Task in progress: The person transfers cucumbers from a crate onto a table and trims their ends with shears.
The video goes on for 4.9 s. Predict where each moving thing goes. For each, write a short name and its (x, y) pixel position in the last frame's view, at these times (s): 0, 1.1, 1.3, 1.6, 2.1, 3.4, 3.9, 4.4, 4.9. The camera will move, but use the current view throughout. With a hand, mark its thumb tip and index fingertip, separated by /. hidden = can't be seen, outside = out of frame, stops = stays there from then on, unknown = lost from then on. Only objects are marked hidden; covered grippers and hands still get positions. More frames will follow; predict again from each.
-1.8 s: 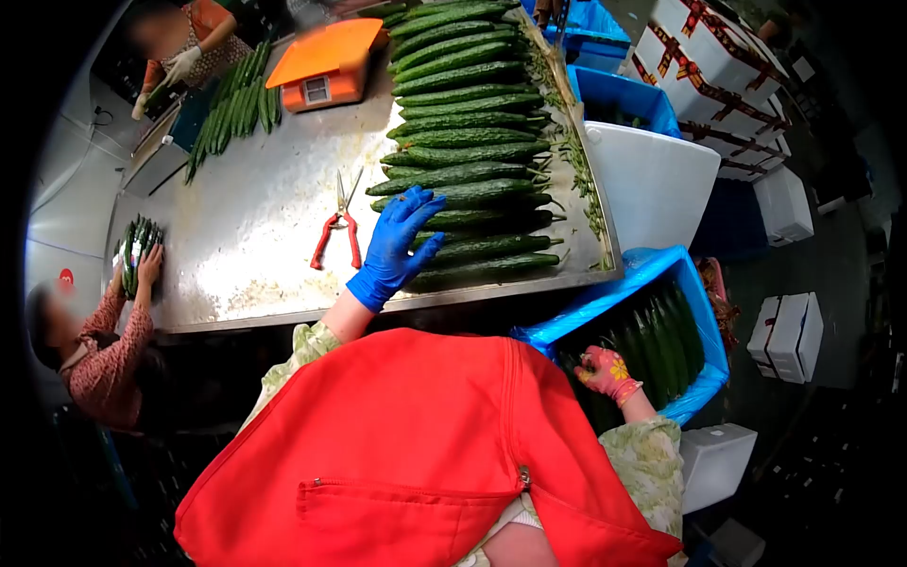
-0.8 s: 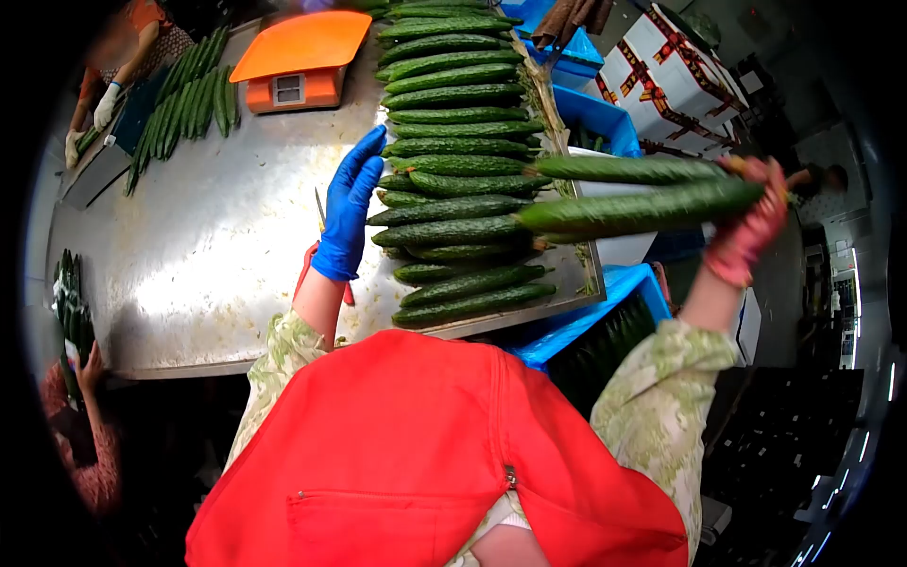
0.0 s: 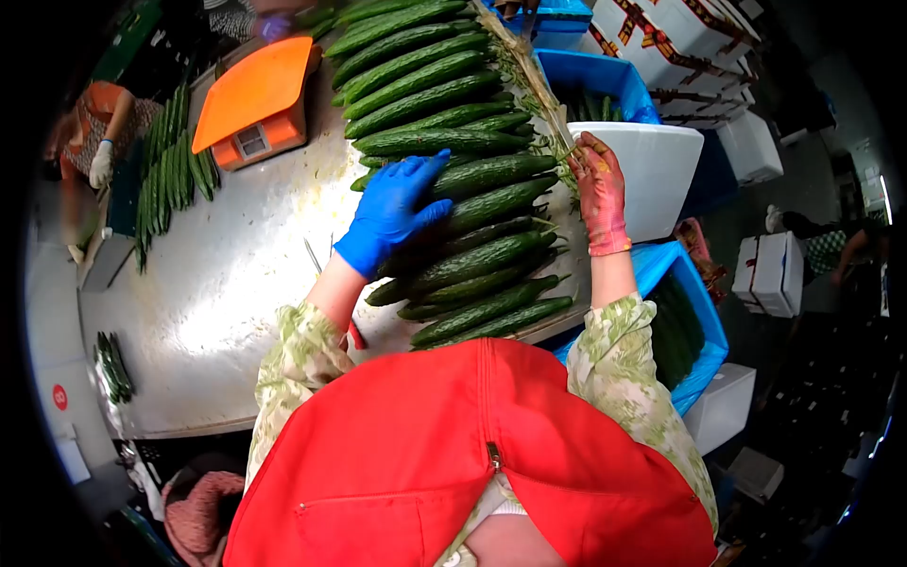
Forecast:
pair of green cucumbers: (475, 193) (454, 197) stops
left hand: (442, 199)/(438, 150) (383, 167)/(394, 144) (380, 188)/(383, 159) (407, 269)/(402, 237) (316, 265)/(307, 238) outside (307, 59)/(329, 32) (304, 264)/(314, 234) (353, 312)/(363, 278)
right hand: (588, 149)/(585, 134) (591, 370)/(603, 352) (608, 326)/(602, 319) (605, 317)/(581, 306) (609, 310)/(585, 302) (609, 312)/(583, 302) (614, 324)/(588, 314) (615, 352)/(639, 336) (589, 375)/(603, 355)

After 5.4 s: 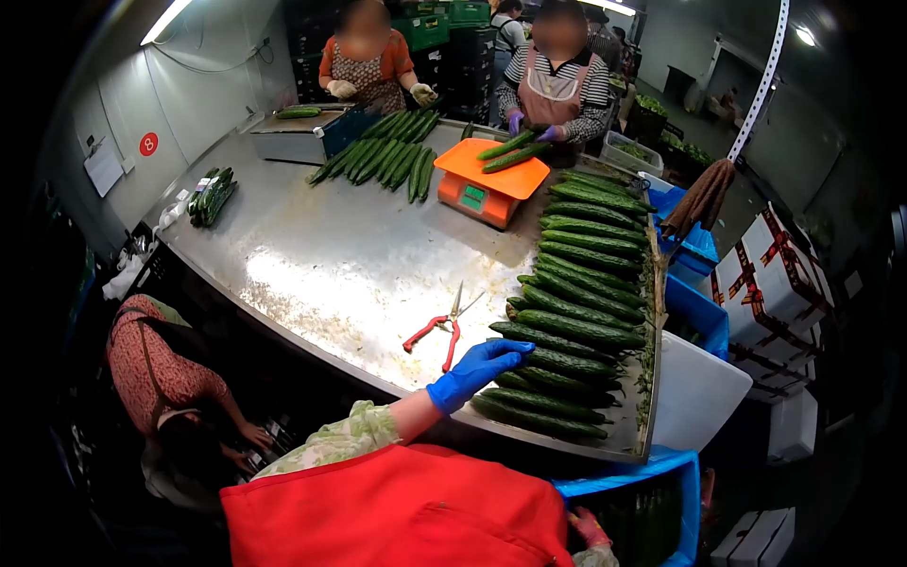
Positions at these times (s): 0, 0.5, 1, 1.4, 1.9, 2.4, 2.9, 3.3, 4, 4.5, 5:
pair of green cucumbers: hidden hidden hidden hidden (665, 486) (609, 279) (604, 258) (609, 261) (588, 266) stops
left hand: (517, 356)/(530, 347) (512, 363)/(525, 352) (535, 364)/(546, 355) (549, 363)/(558, 352) (540, 334)/(550, 325) (581, 273)/(595, 239) (598, 261)/(606, 238) (596, 269)/(609, 248) (610, 272)/(611, 253) (613, 257)/(616, 232) (545, 359)/(565, 340)
right hand: (561, 514)/(571, 506) (561, 537)/(564, 519) (560, 542)/(563, 523) (607, 539)/(615, 525) (722, 514)/(724, 495) (671, 290)/(659, 287) (705, 334)/(699, 326) (677, 392)/(670, 382) (659, 402)/(654, 392) (674, 437)/(670, 426) (659, 534)/(663, 526)

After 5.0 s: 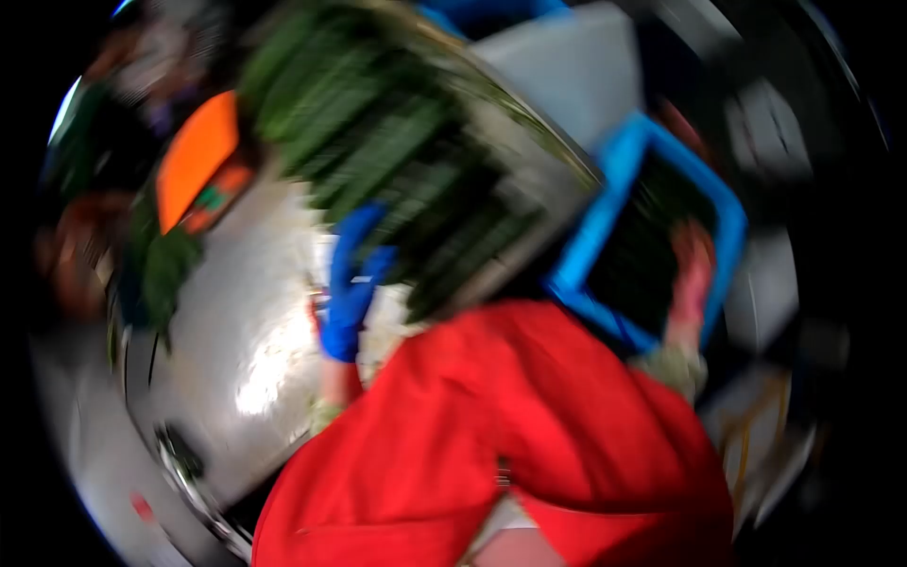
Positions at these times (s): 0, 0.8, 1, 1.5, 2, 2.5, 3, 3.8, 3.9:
pair of green cucumbers: hidden hidden hidden (634, 249) (670, 186) (384, 141) (389, 131) (352, 132) (352, 132)
left hand: (383, 255)/(373, 215) (461, 291)/(447, 248) (453, 300)/(442, 261) (431, 302)/(414, 262) (397, 277)/(374, 236) (335, 196)/(296, 156) (369, 152)/(329, 104) (314, 252)/(300, 243) (313, 252)/(307, 238)
right hand: (695, 236)/(689, 220) (620, 250)/(625, 224) (618, 248)/(620, 230) (632, 246)/(638, 229) (761, 170)/(742, 156) (439, 70)/(440, 74) (533, 136)/(531, 127) (458, 89)/(458, 55) (442, 90)/(444, 57)

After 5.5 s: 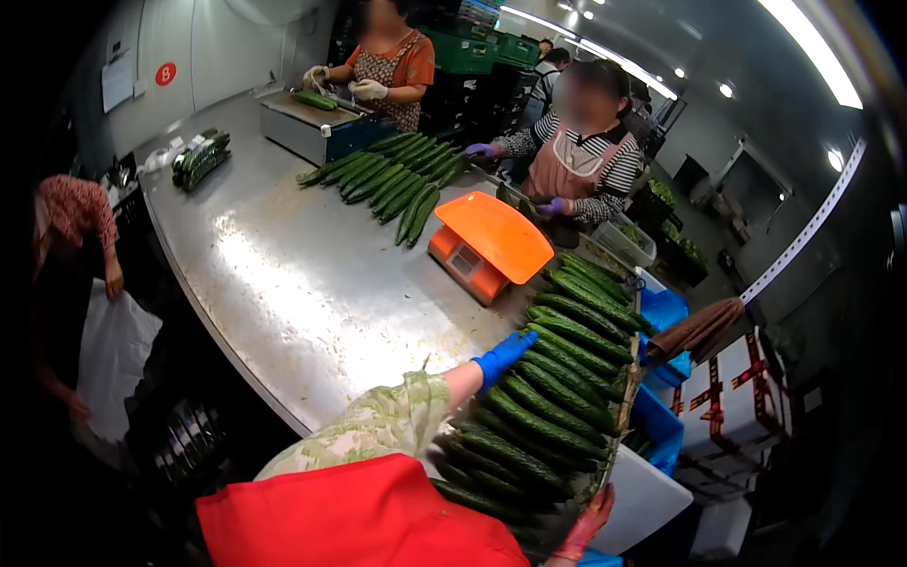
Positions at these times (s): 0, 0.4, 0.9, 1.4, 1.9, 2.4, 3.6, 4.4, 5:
left hand: (532, 333)/(520, 332) (453, 369)/(445, 344) unknown
right hand: (602, 493)/(610, 485) (573, 525)/(583, 525) unknown

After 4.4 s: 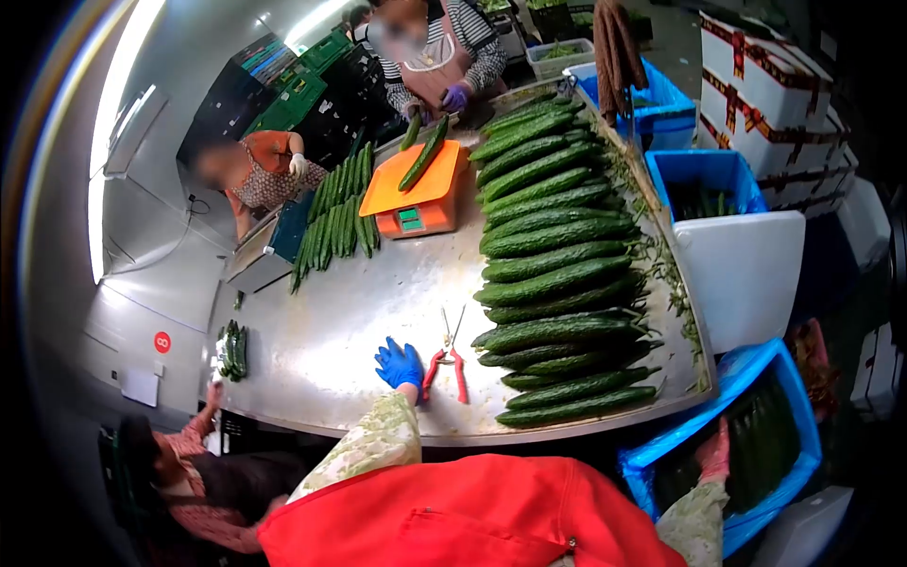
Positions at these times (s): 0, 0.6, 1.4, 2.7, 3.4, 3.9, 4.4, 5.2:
pair of green cucumbers: hidden (724, 434) (758, 407) (493, 230) (543, 208) (545, 210) (552, 199) (552, 199)
left hand: (409, 346)/(387, 338) (408, 348)/(386, 341) (501, 299)/(514, 253) (470, 269)/(483, 217) (514, 204)/(529, 180) (519, 222)/(528, 194) (531, 220)/(537, 202) (540, 206)/(546, 190)
right hand: (721, 419)/(704, 408) (742, 440)/(740, 418) (803, 434)/(787, 354) (503, 329)/(473, 284) (667, 343)/(688, 316) (649, 335)/(663, 308) (707, 365)/(722, 348) (656, 481)/(667, 469)

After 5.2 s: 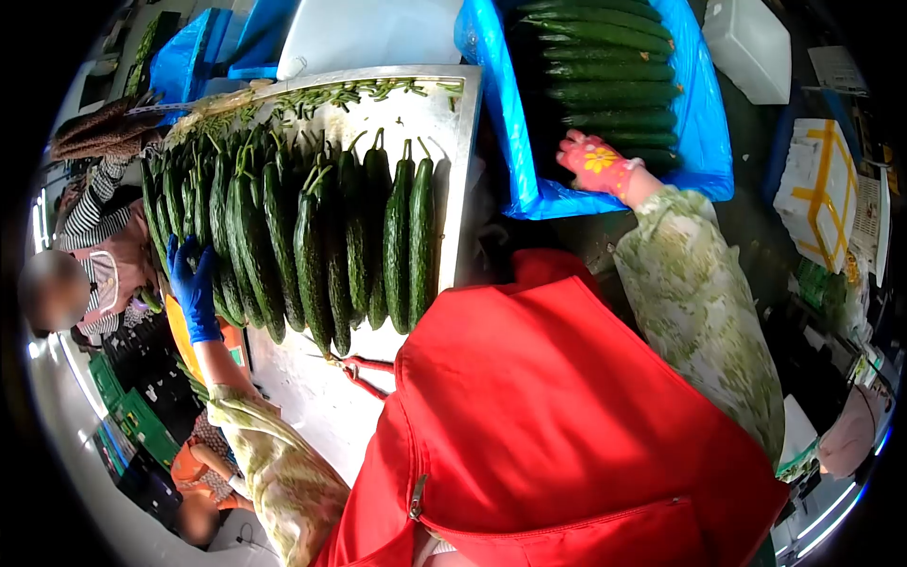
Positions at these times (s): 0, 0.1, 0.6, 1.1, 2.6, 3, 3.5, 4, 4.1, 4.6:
bunch of green cucumbers: hidden hidden hidden (629, 137) (274, 224) (255, 233) (259, 252) stops
left hand: (205, 250)/(193, 237) (204, 252)/(193, 238) (213, 333)/(198, 319) (242, 357)/(229, 339) (273, 318)/(240, 306) (252, 315)/(222, 305) (264, 351)/(245, 341) (293, 331)/(271, 308) (305, 331)/(281, 309) (321, 338)/(296, 322)
right hand: (573, 175)/(564, 157) (568, 175)/(562, 165) (561, 171)/(559, 166) (580, 150)/(576, 136) (243, 180)/(234, 146) (299, 138)/(288, 113) (567, 43)/(558, 35) (545, 177)/(549, 169) (534, 173)/(538, 165) (510, 158)/(518, 150)

